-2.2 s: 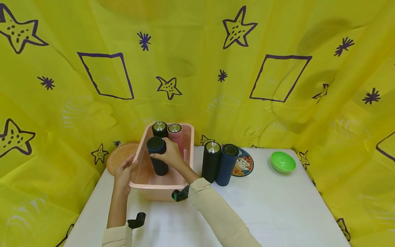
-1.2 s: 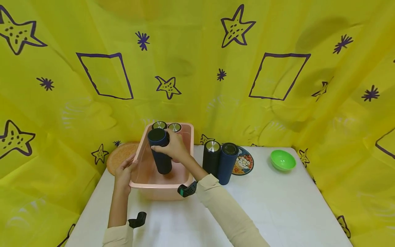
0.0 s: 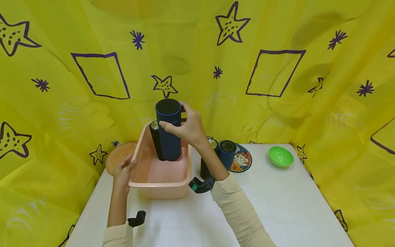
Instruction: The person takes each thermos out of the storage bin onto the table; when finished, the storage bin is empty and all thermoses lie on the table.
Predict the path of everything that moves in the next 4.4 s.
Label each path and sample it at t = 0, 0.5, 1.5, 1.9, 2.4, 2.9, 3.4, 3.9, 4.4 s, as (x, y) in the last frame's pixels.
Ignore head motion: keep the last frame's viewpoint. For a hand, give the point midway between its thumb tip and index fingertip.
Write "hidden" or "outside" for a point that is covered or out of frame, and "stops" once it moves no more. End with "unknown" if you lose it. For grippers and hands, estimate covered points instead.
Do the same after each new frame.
navy blue thermos: (170, 132) (186, 132) (209, 153) (211, 161) (212, 168) (210, 172) stops
right hand: (169, 114) (188, 115) (212, 139) (214, 149) (216, 157) (214, 161) (213, 163) stops

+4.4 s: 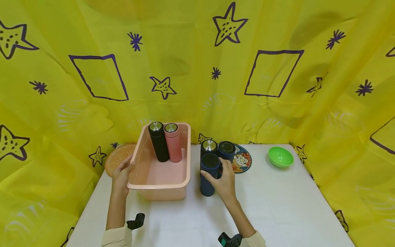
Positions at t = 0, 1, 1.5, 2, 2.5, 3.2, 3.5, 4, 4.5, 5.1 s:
right hand: (212, 166) (212, 166) (212, 166) (213, 166) (212, 166) (212, 166) (214, 163) (215, 150) (196, 136) (180, 132)

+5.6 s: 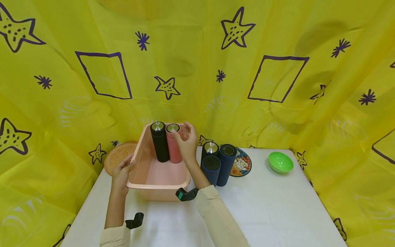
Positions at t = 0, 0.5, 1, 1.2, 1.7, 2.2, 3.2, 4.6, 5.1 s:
right hand: (181, 126) (179, 128) (177, 129) (176, 130) (176, 130) (177, 130) (177, 131) stops

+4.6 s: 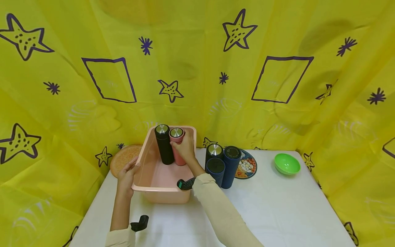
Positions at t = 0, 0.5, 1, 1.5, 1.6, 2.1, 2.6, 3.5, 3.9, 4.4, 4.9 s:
pink thermos with steel lid: (178, 147) (178, 148) (178, 150) (178, 151) (178, 151) (177, 150) (176, 148) (175, 145) (179, 146) (188, 157) (196, 167)
right hand: (180, 136) (179, 136) (178, 137) (178, 139) (178, 139) (177, 137) (175, 136) (174, 131) (178, 131) (188, 142) (197, 154)

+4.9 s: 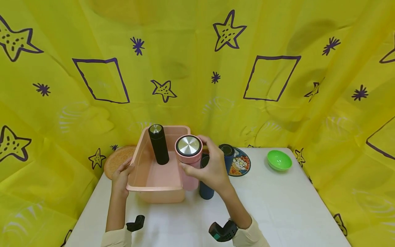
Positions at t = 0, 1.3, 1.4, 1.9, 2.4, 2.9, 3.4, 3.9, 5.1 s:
pink thermos with steel lid: (189, 165) (215, 184) (218, 186) (230, 183) (227, 181) stops
right hand: (190, 152) (221, 173) (224, 174) (235, 172) (233, 170) stops

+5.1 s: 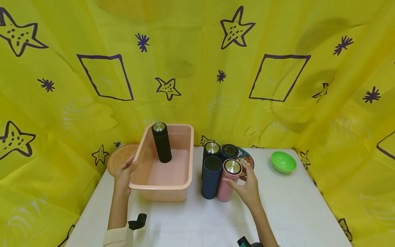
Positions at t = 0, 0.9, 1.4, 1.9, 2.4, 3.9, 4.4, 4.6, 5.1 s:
right hand: (235, 171) (236, 170) (241, 162) (236, 150) (220, 144) (172, 133) (169, 131) stops

